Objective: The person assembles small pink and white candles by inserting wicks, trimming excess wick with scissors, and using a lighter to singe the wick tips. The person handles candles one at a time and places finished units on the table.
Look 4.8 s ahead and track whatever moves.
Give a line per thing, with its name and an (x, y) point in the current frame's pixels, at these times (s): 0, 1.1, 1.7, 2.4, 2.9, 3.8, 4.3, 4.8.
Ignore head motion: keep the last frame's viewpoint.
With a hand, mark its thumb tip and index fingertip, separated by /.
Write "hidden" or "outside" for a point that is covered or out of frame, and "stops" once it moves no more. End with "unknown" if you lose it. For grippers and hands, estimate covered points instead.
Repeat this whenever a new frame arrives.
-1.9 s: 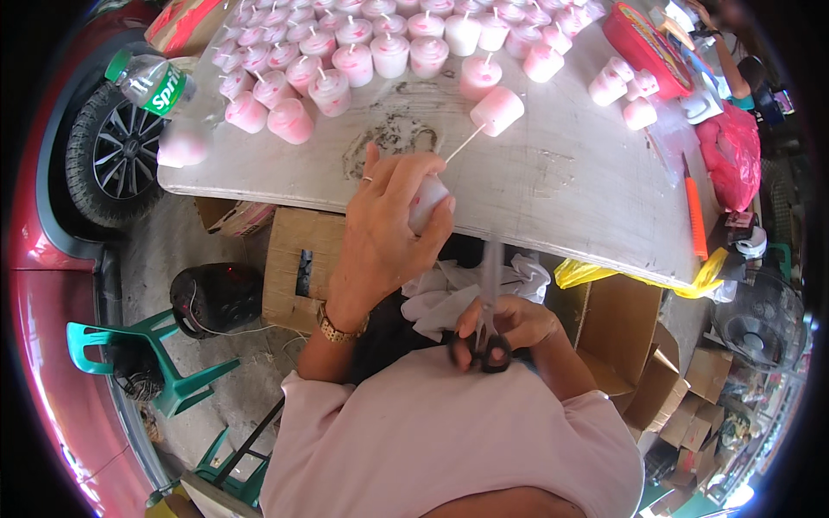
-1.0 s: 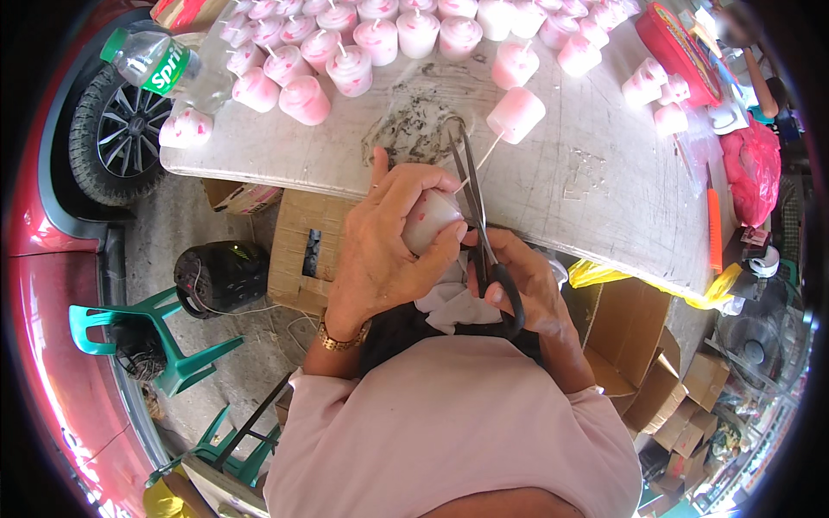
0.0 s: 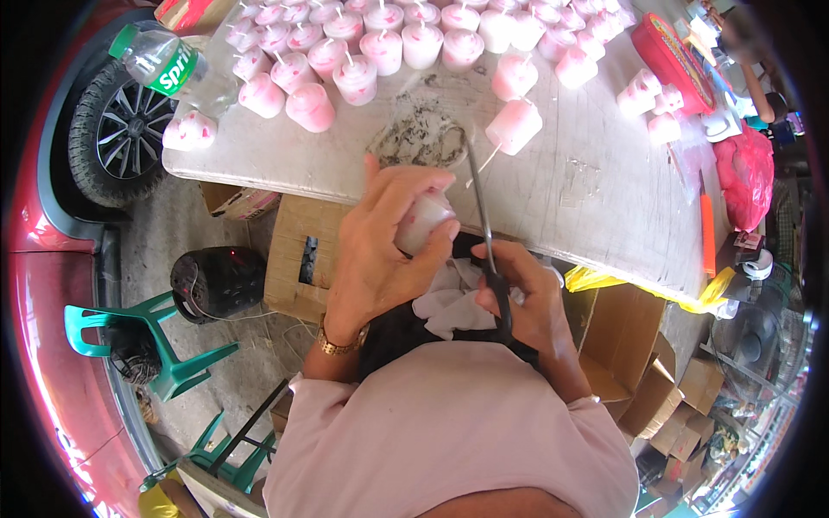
small whitish-pink candle: (424, 221) (377, 102) stops
black-handled scissors: (490, 253) (628, 177) (630, 185) stops
small pink candle with long wick: (514, 127) (514, 127) (517, 120) (516, 174) (528, 237) (516, 229) (508, 231) (486, 238)
orange-handled knife: (707, 229) (707, 229) (707, 229) (691, 243) (585, 288) (591, 277) (571, 288) (592, 258)
left hand: (440, 221)/(438, 176) (384, 127)/(394, 96) (470, 129)/(533, 116) (508, 195)/(528, 139) (534, 272)/(554, 200) (523, 263)/(539, 196) (513, 259)/(534, 202) (495, 270)/(513, 209)
right hand: (471, 299)/(481, 248) (642, 211)/(642, 186) (664, 221)/(666, 211) (677, 238)/(690, 217) (551, 292)/(577, 257) (554, 271)/(584, 240) (533, 290)/(559, 257) (558, 246)/(583, 221)

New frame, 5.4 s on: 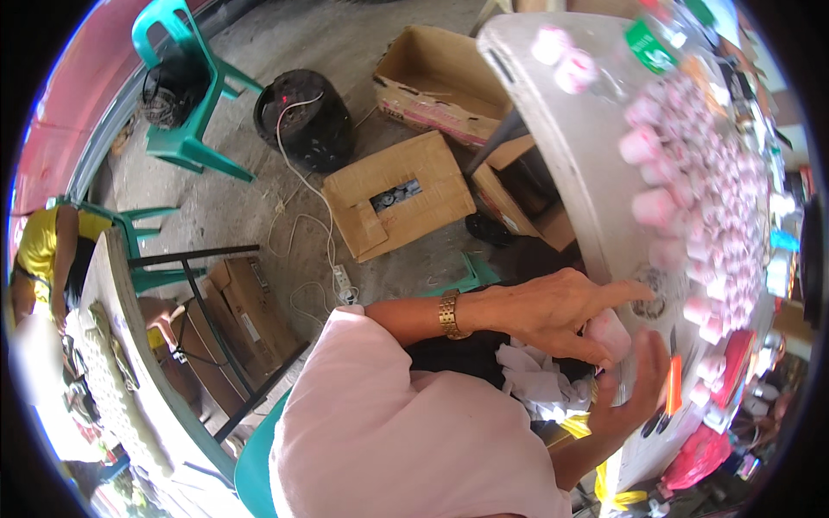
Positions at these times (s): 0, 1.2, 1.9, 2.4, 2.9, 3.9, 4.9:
small pink candle with long wick: (606, 337) (606, 188) (606, 192) (590, 194) (583, 194) stops
left hand: (594, 363)/(636, 293) (283, 125)/(283, 120) (295, 120)/(290, 120) (286, 90)/(281, 87) stops
right hand: (616, 362)/(638, 333) (600, 196)/(616, 165) (600, 200)/(616, 173) (583, 200)/(602, 179) (572, 207)/(588, 173) stops

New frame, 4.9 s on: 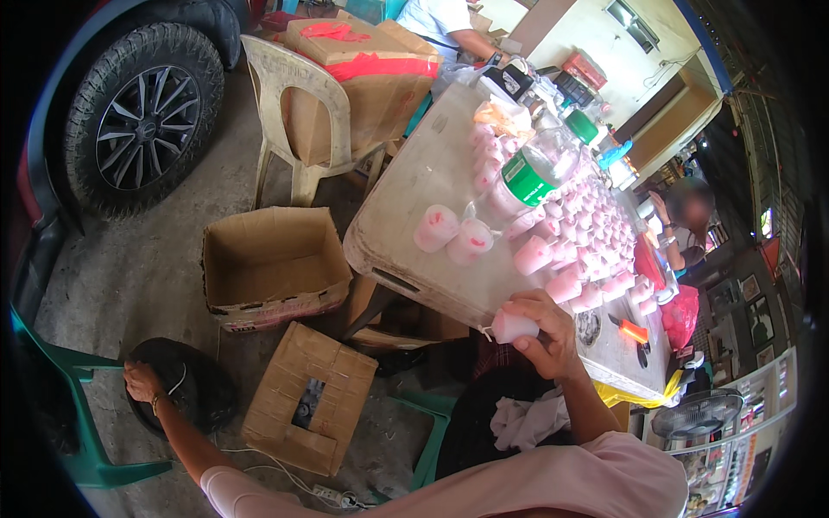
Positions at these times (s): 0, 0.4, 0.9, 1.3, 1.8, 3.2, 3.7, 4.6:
left hand: (136, 362)/(131, 364) (138, 364)/(129, 360) (136, 362)/(127, 364) (132, 345)/(121, 345) (127, 348)/(120, 354) (133, 355)/(128, 368) stops
right hand: (514, 339)/(508, 305) (515, 336)/(508, 302) (511, 339)/(505, 304) (499, 344)/(499, 305) stops

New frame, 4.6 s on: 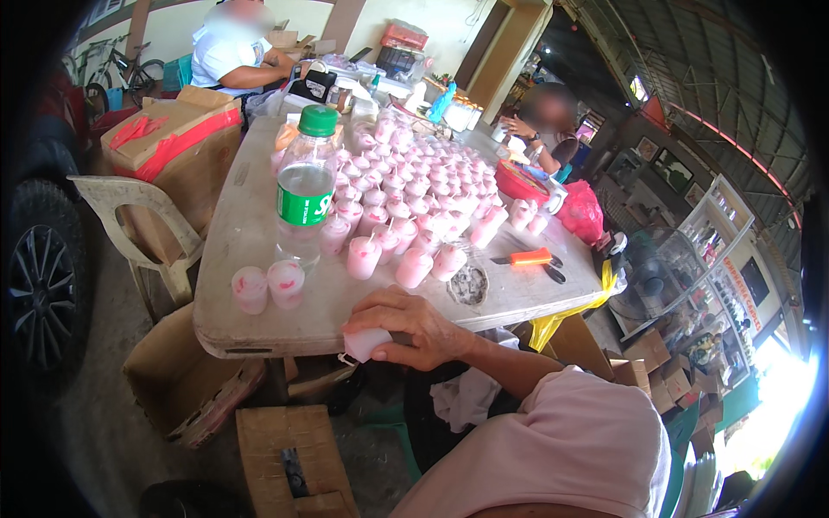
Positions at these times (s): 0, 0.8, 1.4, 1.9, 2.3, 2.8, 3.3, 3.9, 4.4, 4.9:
left hand: outside outside outside (142, 516)/outside (144, 515)/outside (147, 517)/(137, 516) (147, 517)/(138, 517) outside outside outside/(138, 514)

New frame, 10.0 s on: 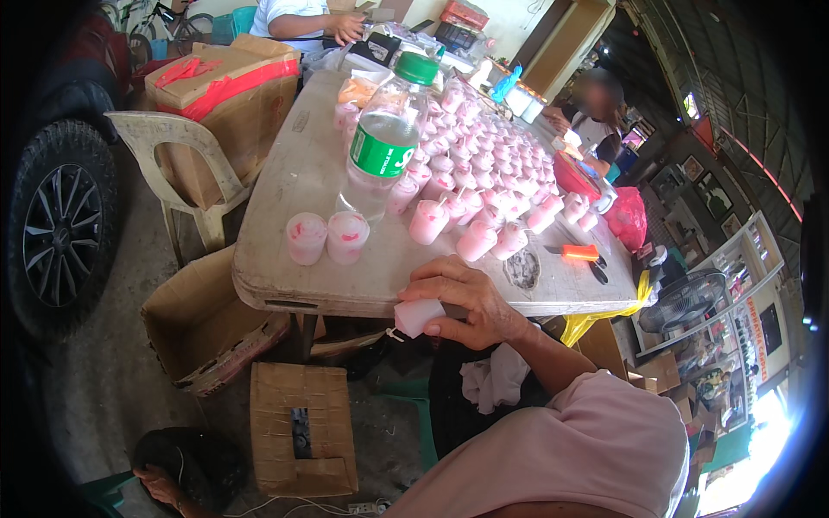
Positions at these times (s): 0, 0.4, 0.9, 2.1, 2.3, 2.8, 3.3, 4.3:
small pink candle with long wick: (418, 316) (404, 318) stops
left hand: (144, 466)/(136, 469) (136, 438)/(126, 442) (131, 440)/(125, 447) (144, 462)/(136, 463) (143, 462)/(142, 471) (138, 459)/(133, 466) stops
right hand: (426, 333)/(407, 296) (411, 337)/(395, 301) stops

